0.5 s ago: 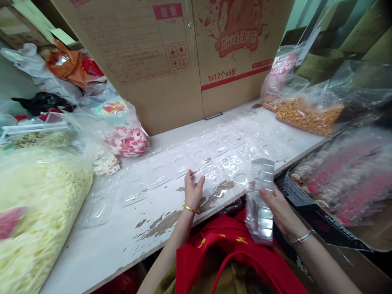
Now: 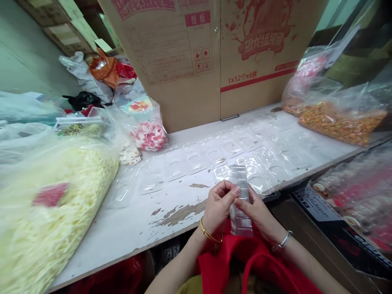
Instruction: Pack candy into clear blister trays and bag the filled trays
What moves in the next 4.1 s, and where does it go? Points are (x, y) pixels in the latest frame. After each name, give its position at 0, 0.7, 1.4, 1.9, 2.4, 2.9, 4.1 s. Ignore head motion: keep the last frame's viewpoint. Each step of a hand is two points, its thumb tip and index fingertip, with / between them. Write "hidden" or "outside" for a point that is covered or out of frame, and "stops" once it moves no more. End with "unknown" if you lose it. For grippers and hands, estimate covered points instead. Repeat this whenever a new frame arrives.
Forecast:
stack of clear blister trays: (240, 200) (226, 212) (246, 209) (219, 218) (242, 209) (216, 220) (225, 206)
clear blister tray: hidden hidden hidden hidden (178, 207) (178, 207) (175, 215)
left hand: (241, 188)/(236, 194) (223, 193)/(218, 204) (193, 186)/(188, 183) (217, 202)/(213, 211) (160, 198)/(163, 203) (164, 201)/(162, 195) (113, 221)/(117, 223)
right hand: (234, 199)/(233, 182) (223, 207)/(219, 193) (246, 196)/(239, 188) (213, 212)/(212, 190) (243, 190)/(233, 187) (209, 207)/(207, 194) (225, 185)/(216, 180)

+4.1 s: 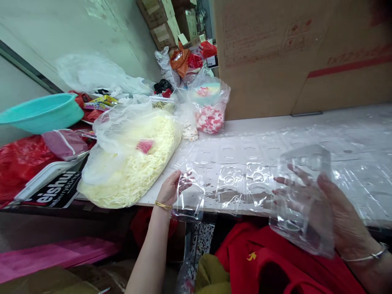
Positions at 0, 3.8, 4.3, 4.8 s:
left hand: (184, 172)/(185, 175) outside outside (153, 236)/(142, 225)

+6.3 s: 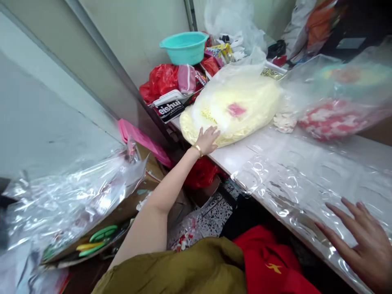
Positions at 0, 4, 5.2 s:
left hand: (217, 146)/(222, 134) (191, 181)/(189, 181) (199, 230)/(202, 204)
right hand: (329, 231)/(328, 208) (207, 167)/(201, 165) (203, 168)/(205, 164)

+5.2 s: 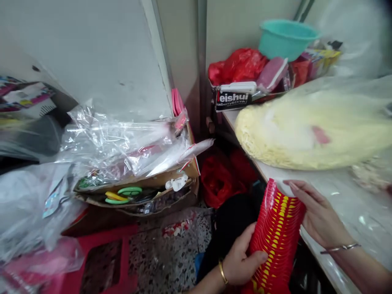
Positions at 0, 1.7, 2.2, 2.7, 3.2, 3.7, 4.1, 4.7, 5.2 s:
long stack of red fry cartons: (276, 237) (341, 132) (357, 131) (332, 114) stops
short stack of red fry cartons: (320, 135) (320, 135) (316, 127) (307, 111) (312, 127) (342, 139) stops
red fry carton: hidden hidden hidden hidden hidden (325, 123) (337, 125) (326, 117) (328, 117)
handful of yellow candy sticks: hidden hidden hidden hidden hidden hidden hidden (330, 108) (324, 103)
left hand: (270, 259)/(267, 224) (353, 140)/(359, 139) (325, 129)/(333, 115) (312, 99)/(305, 99) (318, 113)/(315, 115) (323, 110)/(318, 115) (312, 117)/(311, 117) (330, 108)/(328, 106) (325, 108)/(320, 111)
right hand: (294, 187)/(289, 182) outside/(371, 96) (384, 107)/(369, 113) (353, 95)/(348, 98) (313, 125)/(325, 116) (316, 124)/(331, 117) (325, 127)/(347, 120) (318, 119)/(329, 112) (320, 121)/(334, 113)

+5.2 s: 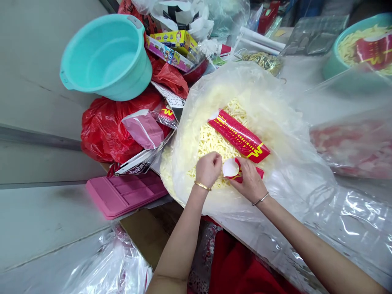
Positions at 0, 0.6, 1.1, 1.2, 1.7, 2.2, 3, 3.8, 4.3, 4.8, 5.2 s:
red fry carton: (233, 169) (231, 167) (232, 169) (232, 169) (233, 173) (237, 171) (236, 180) (338, 238) (279, 183) (284, 198) (286, 199)
handful of yellow candy sticks: (219, 160) (209, 155) (225, 167) (228, 167) (232, 169) (236, 170) (236, 177) hidden hidden hidden hidden
left hand: (224, 158)/(223, 161) (211, 154)/(208, 160) (226, 172)/(221, 173) (228, 169)/(224, 170) (232, 175)/(234, 179) (213, 160)/(211, 160) (237, 180)/(237, 184) (362, 258)/(357, 255) (290, 192)/(291, 191) unknown
right hand: (229, 177)/(235, 158) (225, 175)/(233, 155) (227, 176)/(231, 159) (228, 177)/(230, 159) (229, 179)/(230, 163) (232, 178)/(240, 159) (233, 186)/(234, 167) (351, 249)/(361, 231) (287, 207)/(295, 187) (298, 211)/(303, 193) (295, 211)/(297, 194)

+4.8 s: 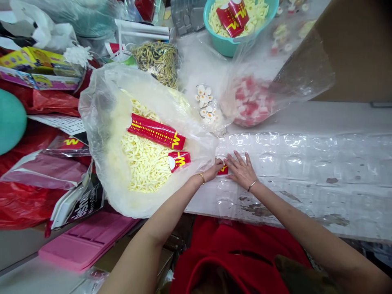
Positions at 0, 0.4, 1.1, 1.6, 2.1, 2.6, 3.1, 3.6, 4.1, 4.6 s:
short stack of red fry cartons: (179, 161) (179, 161) (173, 167) (170, 168) (137, 165) (153, 175) stops
red fry carton: (222, 168) (223, 168) (210, 174) (210, 174) hidden hidden hidden hidden hidden hidden
red fry carton: hidden hidden hidden hidden (174, 164) (178, 183) (171, 177) (171, 178) (172, 176) (157, 177)
right hand: (229, 175)/(224, 159) (228, 175)/(223, 162) (175, 174)/(168, 158) (175, 176)/(171, 157) (173, 174)/(173, 150) (177, 192)/(176, 169) (169, 187)/(169, 165) (173, 184)/(167, 169) (171, 187)/(171, 165) (157, 186)/(156, 166)

